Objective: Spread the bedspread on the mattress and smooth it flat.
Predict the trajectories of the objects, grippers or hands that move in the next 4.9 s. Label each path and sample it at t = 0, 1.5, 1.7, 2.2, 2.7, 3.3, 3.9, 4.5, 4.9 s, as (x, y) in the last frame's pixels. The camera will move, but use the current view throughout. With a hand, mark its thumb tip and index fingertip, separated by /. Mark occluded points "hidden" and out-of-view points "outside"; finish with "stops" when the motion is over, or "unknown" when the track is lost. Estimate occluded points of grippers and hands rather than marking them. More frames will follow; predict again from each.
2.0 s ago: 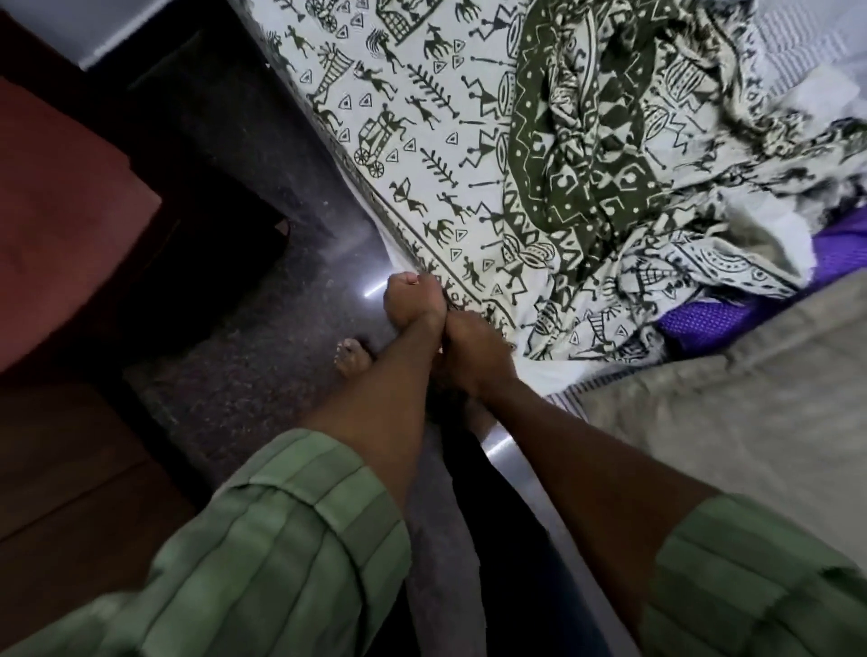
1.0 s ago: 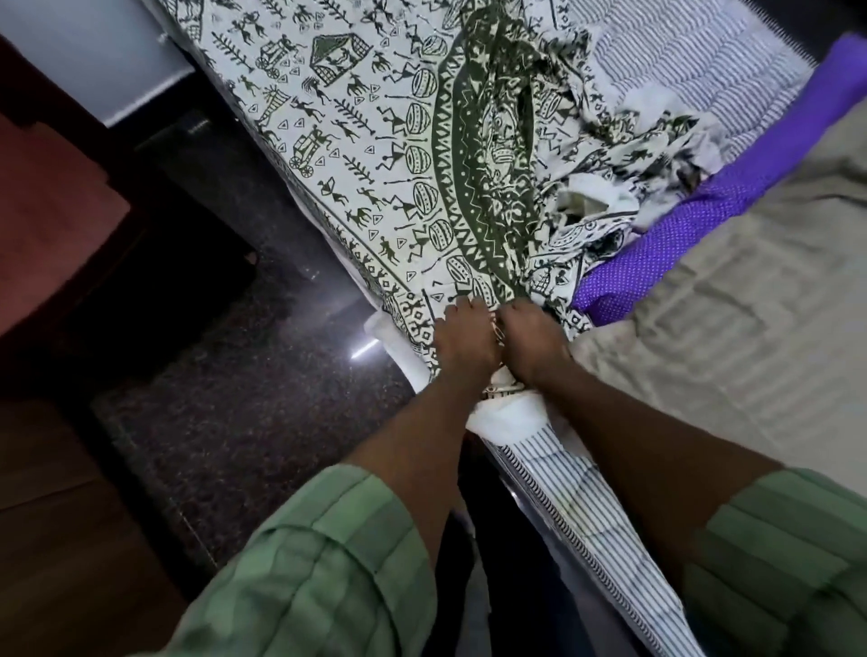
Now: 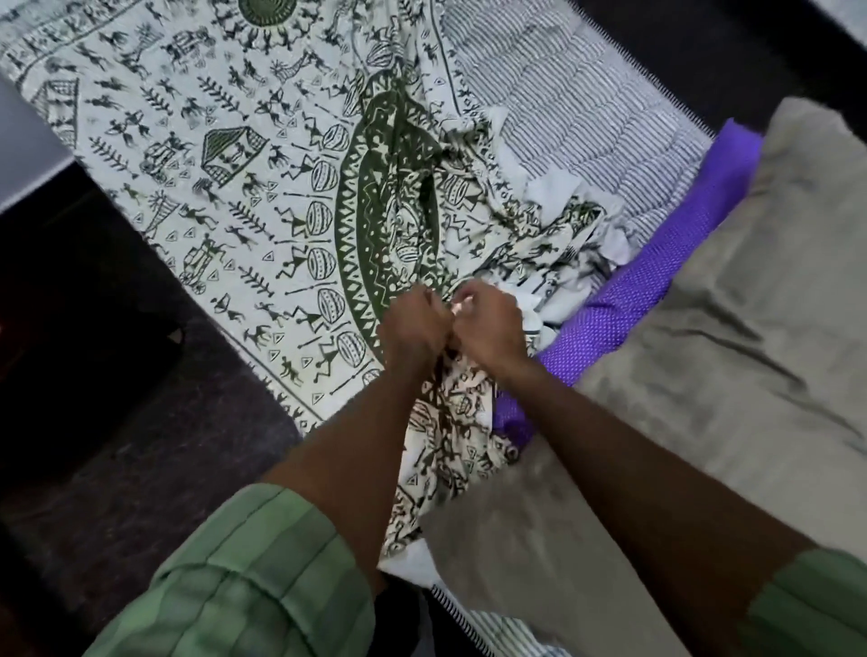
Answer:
green and white patterned bedspread: (339, 224) (378, 175) (402, 170) (405, 183) (418, 178) (427, 170) (438, 195) (422, 210) (429, 206)
left hand: (434, 298)/(431, 302) (608, 202)/(602, 200) (669, 218)/(680, 173) (624, 195)/(617, 190) (630, 193)/(619, 143) (658, 187)/(647, 174) (657, 214)/(664, 189) (604, 324)/(586, 328) (615, 350)/(605, 357)
right hand: (462, 308)/(455, 308) (642, 195)/(646, 190) (746, 171)/(747, 171) (644, 204)/(652, 206) (658, 171)/(699, 152) (669, 182)/(678, 194) (693, 193)/(709, 179) (612, 307)/(618, 311) (635, 330)/(640, 335)

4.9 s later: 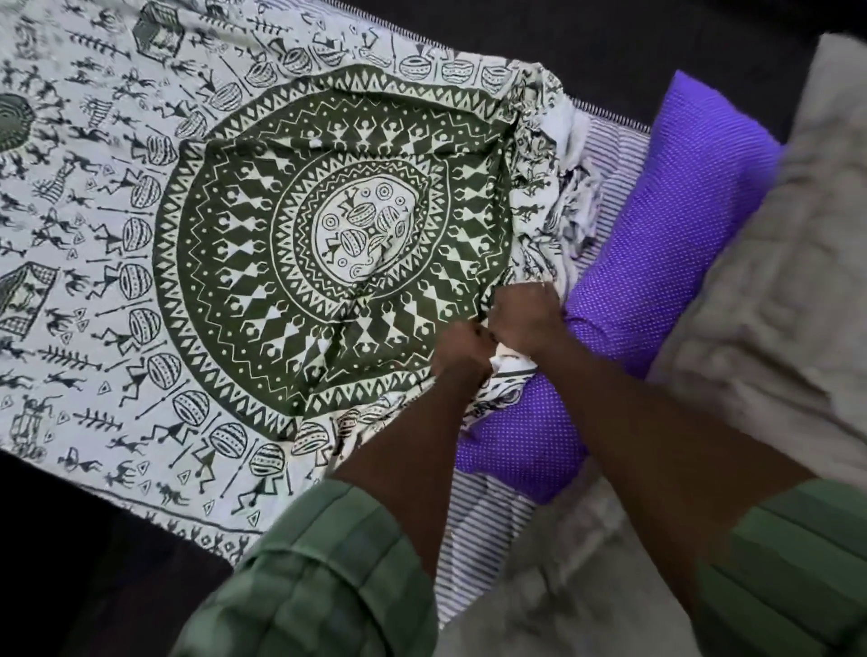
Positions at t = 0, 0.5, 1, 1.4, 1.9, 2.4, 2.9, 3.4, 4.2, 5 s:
green and white patterned bedspread: (291, 244) (284, 235) (261, 220) (261, 220) (261, 220) (261, 220) (261, 220) (261, 220) (261, 220) (449, 254)
beige pillow: (765, 379) (765, 379) (765, 379) (754, 447) (698, 428) (648, 421) (724, 446) (729, 304) (217, 204) (217, 433)
purple dotted pillow: (650, 264) (650, 264) (650, 264) (650, 264) outside (828, 182) hidden hidden outside outside
left hand: (486, 333)/(483, 341) (487, 325)/(492, 325) (683, 399)/(659, 389) outside/(864, 422) (748, 374)/(693, 317) (675, 376)/(572, 306) (795, 368)/(666, 284) (846, 27)/(612, 3) (102, 127)/(43, 78) (368, 341)/(375, 333)
right hand: (494, 307)/(504, 308) (509, 319)/(516, 311) (751, 405)/(720, 386) outside (842, 446)/outside (732, 425)/(748, 415) outside outside (177, 170)/(245, 206) (381, 379)/(389, 374)

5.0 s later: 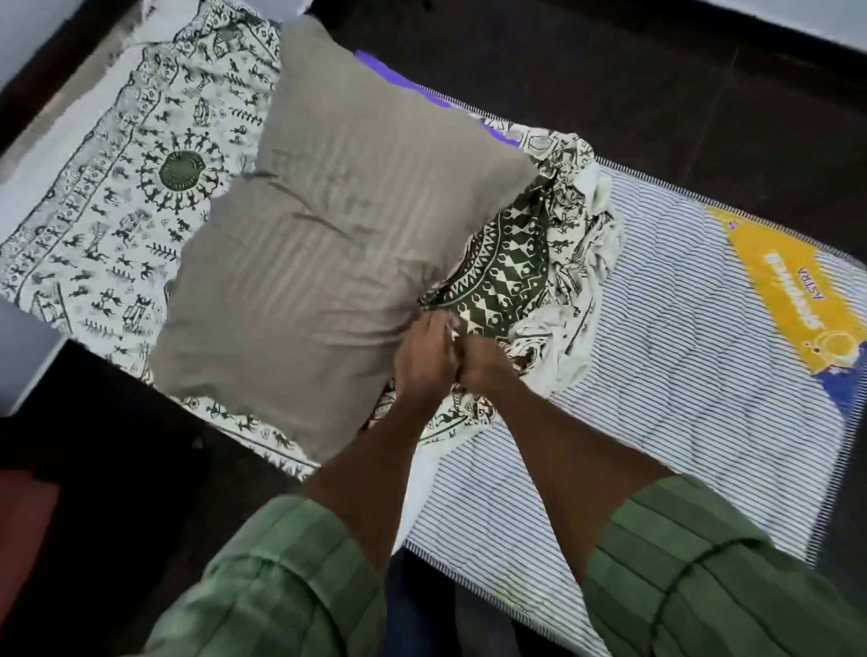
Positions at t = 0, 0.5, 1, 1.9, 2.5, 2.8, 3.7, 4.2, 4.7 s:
green and white patterned bedspread: (494, 278) (476, 284) (463, 317) (454, 359) (462, 364) (460, 372) (475, 390) (452, 402) (482, 409)
left hand: (445, 331)/(450, 327) (431, 466)/(411, 449) (503, 546)/(500, 526) (531, 619)/(525, 587) (555, 587)/(541, 569) (637, 618)/(592, 549) outside (716, 625)/(672, 577) (792, 603)/(749, 564)
right hand: (449, 362)/(453, 360) (468, 422)/(446, 390) (546, 503)/(542, 493) (604, 561)/(605, 550) (590, 595)/(586, 581) (591, 564)/(612, 534) (677, 569)/(697, 544) (671, 541)/(667, 524) (761, 568)/(773, 535)

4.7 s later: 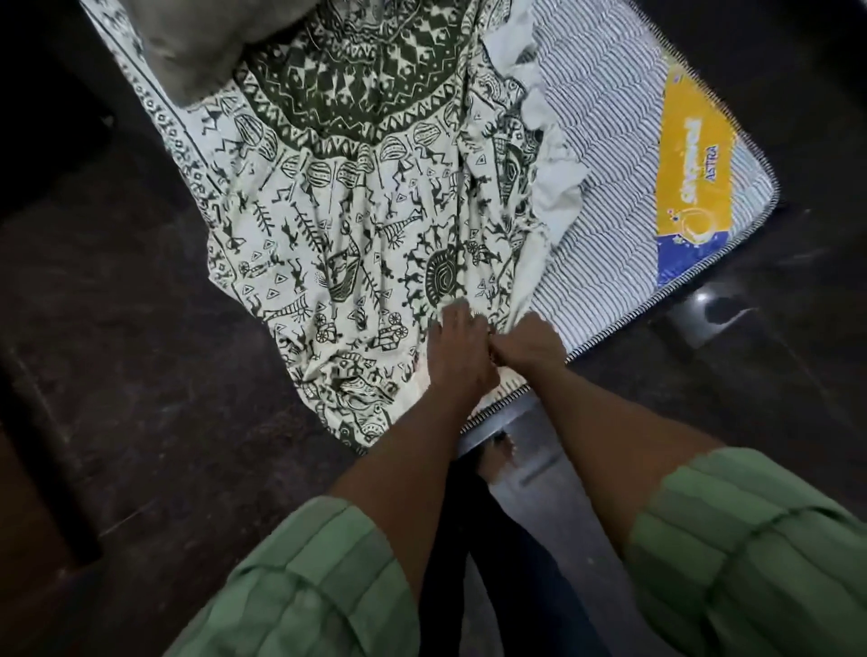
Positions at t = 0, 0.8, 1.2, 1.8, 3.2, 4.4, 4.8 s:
green and white patterned bedspread: (366, 183) (437, 166) (427, 173) (445, 155) (607, 65) (540, 141) (514, 175)
left hand: (492, 365)/(478, 322) (595, 277)/(584, 284) (613, 236)/(593, 235) (604, 188)/(568, 191) (789, 109)/(783, 117) (535, 336)/(516, 299) (493, 383)/(473, 395)
right hand: (488, 334)/(523, 330) (601, 265)/(604, 269) (627, 237)/(629, 222) (606, 182)/(617, 169) (778, 106)/(781, 105) (548, 323)/(539, 303) (535, 394)/(547, 389)

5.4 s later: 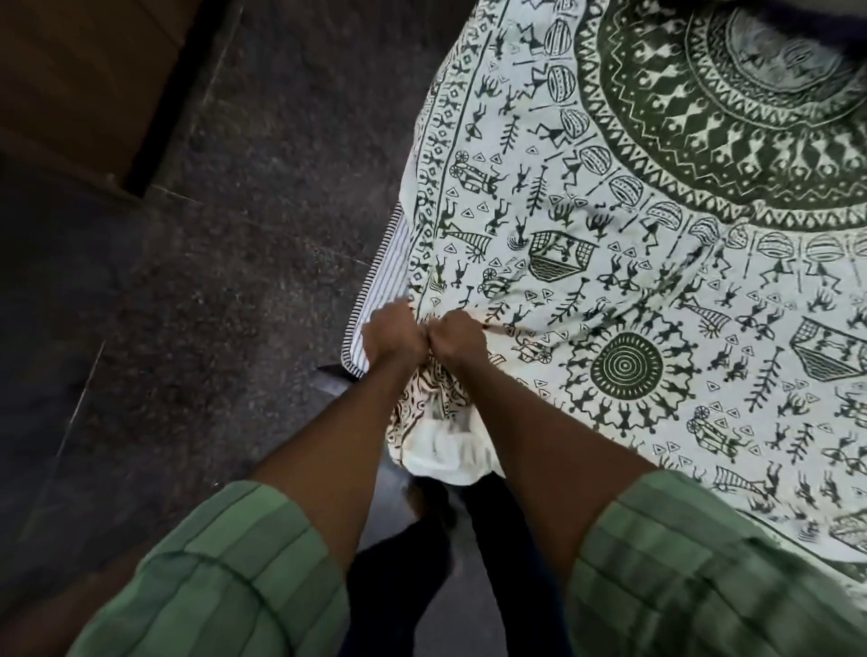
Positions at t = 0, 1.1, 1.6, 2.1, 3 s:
green and white patterned bedspread: (650, 244) (530, 267) (503, 277) (506, 263) (534, 268)
left hand: (422, 321)/(400, 309) (289, 337)/(263, 326) (281, 337)/(282, 337) (269, 347)/(267, 344) (333, 367)/(334, 363)
right hand: (431, 322)/(439, 337) (291, 349)/(321, 346) (293, 369)/(309, 351) (309, 333)/(316, 315) (337, 351)/(351, 345)

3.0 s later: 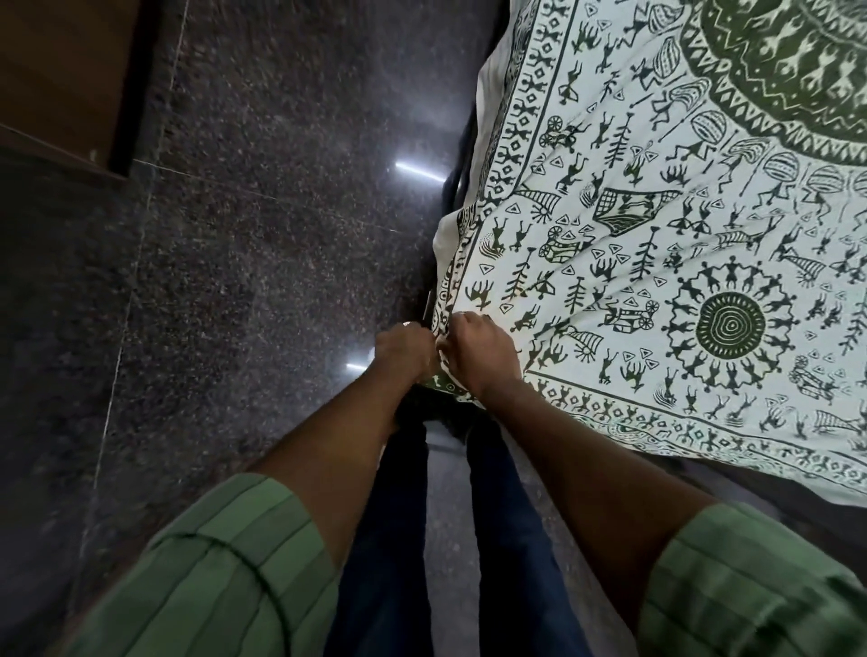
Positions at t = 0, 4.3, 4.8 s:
green and white patterned bedspread: (671, 237) (642, 267) (632, 260)
left hand: (435, 359)/(427, 352) (436, 317)/(451, 335) (419, 326)/(415, 338)
right hand: (446, 343)/(458, 334) (424, 370)/(420, 382) (432, 382)/(424, 366)

